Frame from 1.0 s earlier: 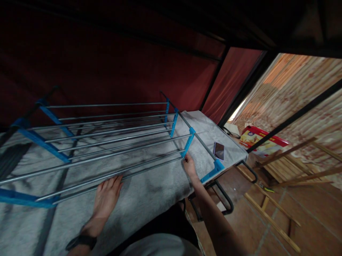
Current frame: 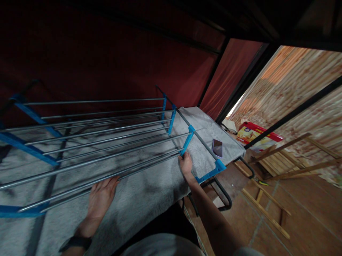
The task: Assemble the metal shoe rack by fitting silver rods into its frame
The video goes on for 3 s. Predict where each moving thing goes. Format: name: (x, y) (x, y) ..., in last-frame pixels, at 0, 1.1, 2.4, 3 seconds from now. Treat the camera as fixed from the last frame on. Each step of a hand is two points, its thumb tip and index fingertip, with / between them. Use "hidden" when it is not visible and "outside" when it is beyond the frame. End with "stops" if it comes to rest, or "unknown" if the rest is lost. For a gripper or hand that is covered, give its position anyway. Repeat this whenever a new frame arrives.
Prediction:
metal shoe rack with blue connectors: (120, 139) (120, 139) (121, 140) (126, 146)
right hand: (181, 157)/(181, 155) (181, 157)/(181, 155) (181, 157)/(181, 155) (169, 168)/(168, 168)

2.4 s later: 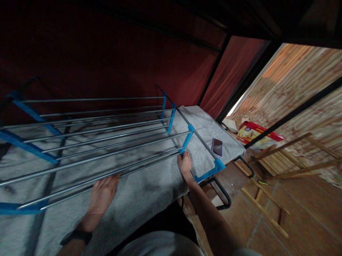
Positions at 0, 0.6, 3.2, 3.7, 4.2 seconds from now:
metal shoe rack with blue connectors: (120, 138) (125, 145) (129, 147) stops
left hand: (117, 180)/(120, 175) (118, 184)/(124, 177) (43, 217)/(44, 211) (42, 218)/(45, 212) (44, 213)/(45, 212)
right hand: (180, 156)/(180, 154) (168, 167)/(167, 167) unknown

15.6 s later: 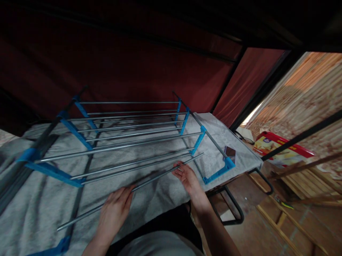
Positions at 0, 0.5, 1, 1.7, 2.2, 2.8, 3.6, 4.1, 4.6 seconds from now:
silver metal rod: (144, 184) (138, 181) (120, 194) (143, 179) (144, 183) (94, 178) (146, 166) (145, 179) (145, 180)
left hand: (133, 194)/(135, 186) (145, 204)/(148, 193) (123, 192)/(132, 184) (148, 180)/(151, 173) (152, 204)/(156, 197) (117, 177)/(123, 169) (151, 167)/(154, 162) (145, 181)/(148, 174) (118, 194)/(121, 191)
right hand: (181, 165)/(180, 165) (174, 167)/(174, 168) (156, 177)/(148, 186) (166, 175)/(165, 173) (181, 169)/(180, 171) (165, 179)/(161, 185) (173, 164)/(174, 159) (181, 163)/(182, 164) (192, 162)/(193, 162)

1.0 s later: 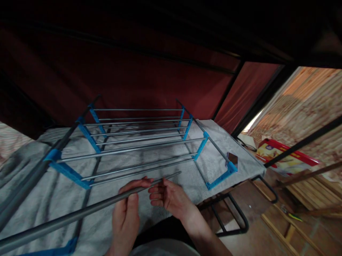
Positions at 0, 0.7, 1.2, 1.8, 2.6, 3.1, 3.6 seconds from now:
silver metal rod: (131, 193) (150, 181) (149, 185) (112, 176) (152, 169) (150, 181) (149, 184)
left hand: (135, 190)/(142, 184) (155, 183)/(157, 176) (158, 206)/(162, 200) (132, 175)/(135, 169) (157, 169)/(160, 165) (150, 184)/(153, 177) (123, 197)/(126, 194)
right hand: (162, 179)/(155, 188) (172, 177)/(171, 175) (185, 173)/(184, 176) (171, 182)/(166, 188) (179, 167)/(179, 162) (185, 166)/(186, 168) (195, 167)/(196, 167)

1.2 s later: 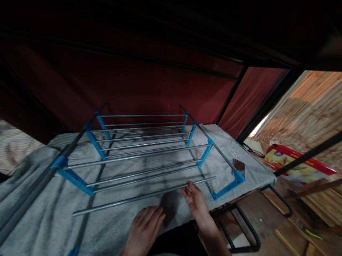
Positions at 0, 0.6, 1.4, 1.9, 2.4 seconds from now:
silver metal rod: (152, 194) (116, 185) (156, 177) (153, 190) (153, 192)
left hand: (161, 217)/(165, 210) (135, 185)/(139, 178) (161, 177)/(164, 173) (153, 192)/(156, 185) (126, 205)/(129, 202)
right hand: (189, 182)/(188, 184) (174, 191)/(170, 198) (183, 176)/(183, 171) (189, 175)/(191, 176) (199, 175)/(201, 175)

